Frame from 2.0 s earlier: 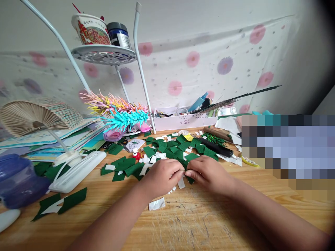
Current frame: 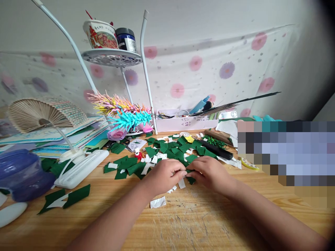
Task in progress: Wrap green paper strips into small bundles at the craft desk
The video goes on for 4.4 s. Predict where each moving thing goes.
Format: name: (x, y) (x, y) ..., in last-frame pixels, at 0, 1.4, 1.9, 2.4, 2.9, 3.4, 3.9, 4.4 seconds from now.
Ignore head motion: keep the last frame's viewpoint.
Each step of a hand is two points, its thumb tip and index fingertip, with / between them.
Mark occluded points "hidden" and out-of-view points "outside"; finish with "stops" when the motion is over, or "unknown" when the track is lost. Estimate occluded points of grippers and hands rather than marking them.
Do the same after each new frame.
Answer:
left hand: (184, 172)/(185, 177) (177, 175)/(182, 172) (172, 158)/(168, 166) (176, 164)/(178, 165) (172, 161)/(174, 163) (171, 158)/(172, 153) (171, 156)/(170, 155) (171, 155)/(164, 162)
right hand: (188, 173)/(188, 173) (238, 131)/(236, 123) (199, 161)/(197, 157) (195, 169)/(189, 158) (200, 151)/(199, 155) (202, 154)/(197, 149) (201, 153)/(204, 155) (200, 153)/(210, 159)

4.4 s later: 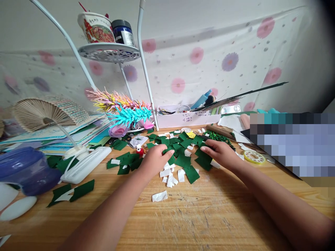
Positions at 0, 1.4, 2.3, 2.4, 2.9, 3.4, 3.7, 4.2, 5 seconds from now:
left hand: (172, 150)/(165, 158) (172, 160)/(182, 150) (173, 154)/(171, 155) (171, 152)/(173, 149) (169, 152)/(172, 140) (174, 157)/(176, 154) (174, 157)/(176, 154) (173, 156)/(177, 155) (179, 161)/(183, 157)
right hand: (201, 148)/(211, 153) (200, 153)/(195, 151) (184, 180)/(178, 169) (184, 180)/(178, 170) (187, 170)/(184, 170) (191, 159)/(188, 158) (193, 154)/(190, 156) stops

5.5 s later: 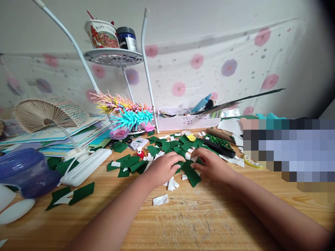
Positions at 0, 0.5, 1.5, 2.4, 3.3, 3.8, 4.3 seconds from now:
green paper strip: (193, 178) (193, 178) (193, 178) (193, 178) (183, 167) (183, 171) (183, 174)
left hand: (178, 165)/(186, 161) (177, 163)/(184, 158) (174, 158)/(181, 154) (175, 160)/(181, 157) (181, 163)/(187, 157) (183, 163)/(184, 164) (183, 164)/(184, 166)
right hand: (193, 164)/(191, 160) (195, 157)/(198, 165) (196, 157)/(199, 162) (193, 164)/(198, 169) (196, 160)/(188, 158) (191, 167)/(193, 168) (190, 168)/(191, 168)

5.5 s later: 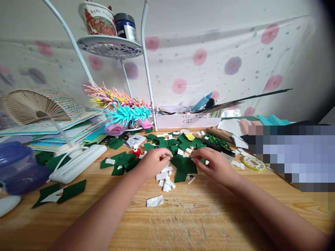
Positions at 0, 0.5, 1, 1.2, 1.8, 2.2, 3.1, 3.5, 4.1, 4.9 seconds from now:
green paper strip: (186, 167) (202, 164) (202, 164) (202, 164) (202, 164) (202, 164) (202, 164) (202, 164) hidden hidden
green paper piece with white tape: hidden hidden hidden hidden hidden hidden (129, 157) (134, 157) (186, 170) (182, 173)
left hand: (168, 157)/(172, 158) (183, 145)/(183, 148) (192, 149)/(193, 149) (170, 146)/(172, 146) (119, 165)/(125, 158) unknown
right hand: (196, 160)/(192, 160) (209, 147)/(209, 150) (220, 138)/(217, 139) (220, 142)/(216, 142) (205, 149)/(211, 157) (205, 149)/(212, 157) (202, 156)/(205, 164) (197, 162)/(202, 165) (198, 153)/(198, 154) (188, 166)/(190, 167)

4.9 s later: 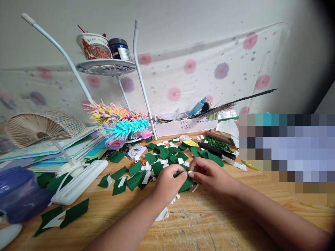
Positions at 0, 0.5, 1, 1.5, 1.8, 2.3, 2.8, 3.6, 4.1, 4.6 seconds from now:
green paper piece with white tape: (185, 182) (187, 184) (189, 189) (186, 181) (186, 182) (187, 181) (185, 183) (185, 182) (186, 180) (185, 179)
left hand: (187, 173)/(188, 176) (188, 174)/(192, 176) (193, 179)/(196, 185) (189, 171)/(190, 172) (189, 171)/(190, 173) (189, 172)/(190, 177) (189, 175)/(189, 178) (188, 179)/(193, 182) (186, 173)/(188, 175) (187, 173)/(188, 170)
right hand: (190, 174)/(192, 175) (192, 177)/(194, 176) (190, 185)/(197, 181) (192, 174)/(192, 172) (192, 175)/(195, 175) (193, 175)/(194, 174) (194, 175)/(192, 179) (190, 183)/(192, 180) (191, 176)/(191, 177) (193, 172)/(190, 173)

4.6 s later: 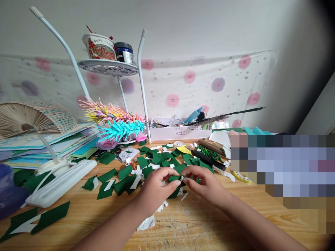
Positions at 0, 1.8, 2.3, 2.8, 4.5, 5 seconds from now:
green paper piece with white tape: (175, 187) (174, 185) (176, 187) (175, 186) (181, 191) (175, 182)
left hand: (178, 181)/(179, 177) (174, 178)/(173, 177) (175, 180)/(174, 179) (175, 179)/(174, 176) (179, 190)/(179, 189) (176, 176)/(175, 174)

